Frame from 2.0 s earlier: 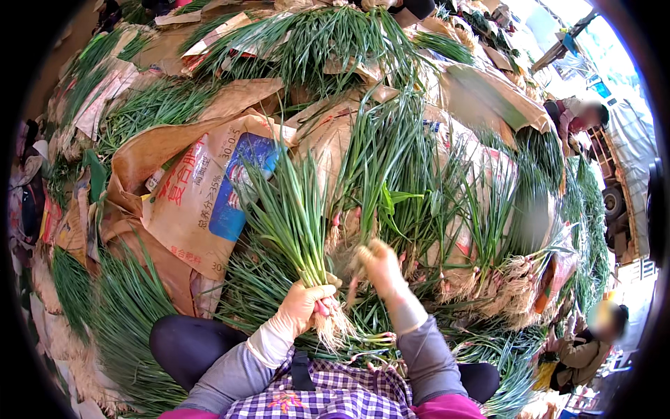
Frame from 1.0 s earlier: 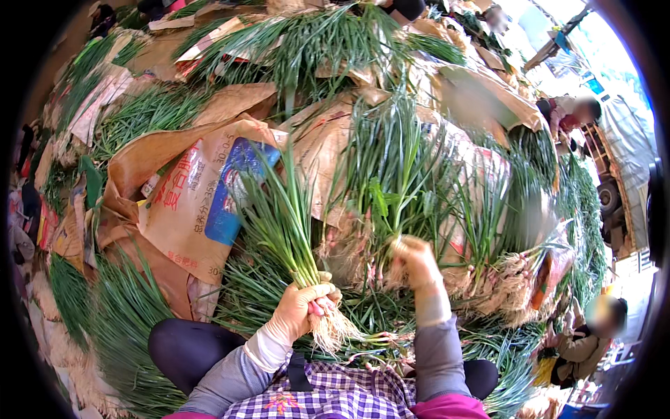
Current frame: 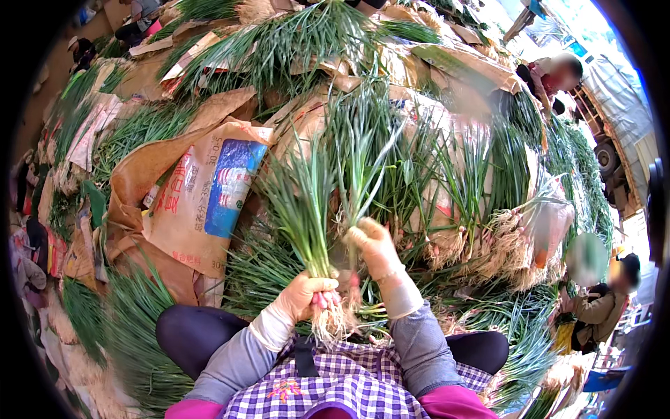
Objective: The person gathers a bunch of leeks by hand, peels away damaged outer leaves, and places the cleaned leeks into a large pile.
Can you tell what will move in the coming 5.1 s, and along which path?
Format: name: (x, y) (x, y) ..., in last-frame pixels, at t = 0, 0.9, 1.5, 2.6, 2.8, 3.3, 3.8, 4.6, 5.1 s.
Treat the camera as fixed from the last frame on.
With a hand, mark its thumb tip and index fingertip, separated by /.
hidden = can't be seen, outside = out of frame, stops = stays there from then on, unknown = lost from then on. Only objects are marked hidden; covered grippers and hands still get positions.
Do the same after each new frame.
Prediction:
bunch of leeks with pink stems: (311, 243) (292, 227) (285, 223) (254, 223) (241, 224) (231, 208) (306, 241) (330, 305) (245, 298)
single leek: hidden (356, 167) (351, 154) hidden hidden hidden hidden hidden hidden
single leek: hidden hidden hidden hidden hidden (352, 150) (332, 238) (353, 280) hidden
left hand: (330, 282)/(334, 274) (323, 267)/(324, 258) (318, 266)/(320, 254) (293, 254)/(292, 248) (291, 251)/(287, 247) (296, 257)/(286, 232) (334, 281)/(337, 278) (345, 337)/(351, 326) (319, 333)/(316, 312)
right hand: (357, 226)/(353, 224) (344, 178)/(350, 176) (344, 170)/(347, 170) (357, 326)/(357, 322) (373, 328)/(374, 326) (351, 164)/(353, 159) (342, 269)/(335, 269) (366, 299)/(350, 289) (549, 185)/(542, 184)

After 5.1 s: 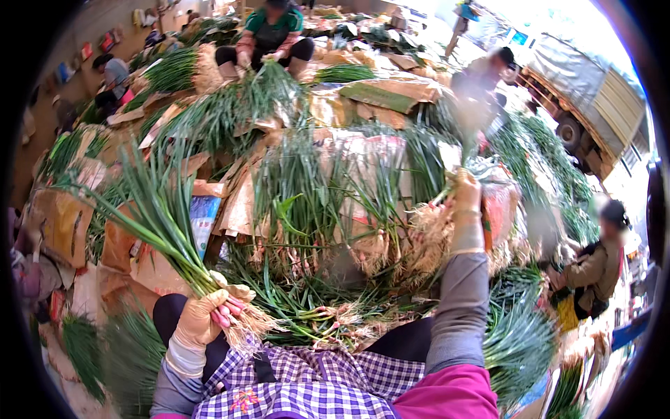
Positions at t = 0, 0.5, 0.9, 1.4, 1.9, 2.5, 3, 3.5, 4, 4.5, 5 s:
bunch of leeks with pink stems: (178, 253) (166, 270) (73, 327) (158, 407) (151, 396) (151, 396) (151, 396) hidden hidden hidden hidden
bunch of thick leeks with pale roots: (452, 191) (452, 191) (452, 191) (452, 191) (452, 191) (452, 191) (452, 191) (452, 191) (464, 193) (460, 184) (418, 206)
left hand: (228, 293)/(227, 280) (204, 284)/(206, 269) (99, 339)/(99, 325) (186, 400)/(193, 399) (176, 406)/(166, 407) (171, 406)/(156, 404) (157, 401)/(147, 399) (106, 271)/(95, 266) (424, 208)/(412, 185) (431, 225)/(433, 221) (415, 234)/(423, 241)
right hand: (459, 172)/(453, 174) (225, 281)/(207, 264) (243, 269)/(236, 252) (311, 273)/(307, 274) (307, 285)/(307, 282) (369, 257)/(376, 251) (452, 248)/(458, 241) (478, 226)/(475, 227) (459, 209)/(463, 207) (450, 207)/(440, 206) (401, 257)/(395, 252)

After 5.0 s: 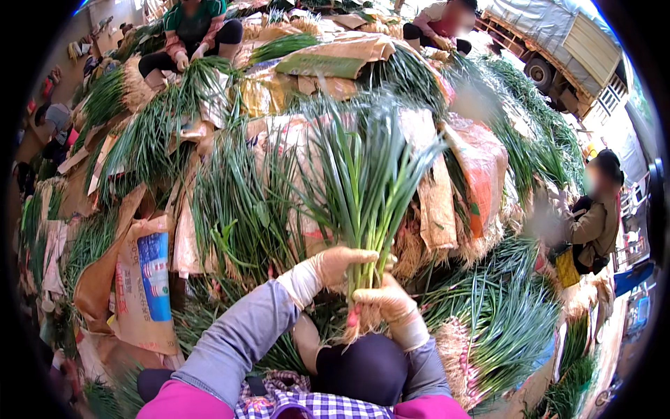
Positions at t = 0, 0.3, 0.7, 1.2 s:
bunch of thick leeks with pale roots: (366, 225) (355, 206) (310, 216) (129, 307)
left hand: (374, 251)/(389, 250) (373, 222)/(382, 208) (362, 228)/(373, 231) (202, 286)/(219, 295)
right hand: (357, 292)/(351, 281) (447, 285)/(448, 251) (347, 258)/(370, 226) (164, 370)/(164, 340)

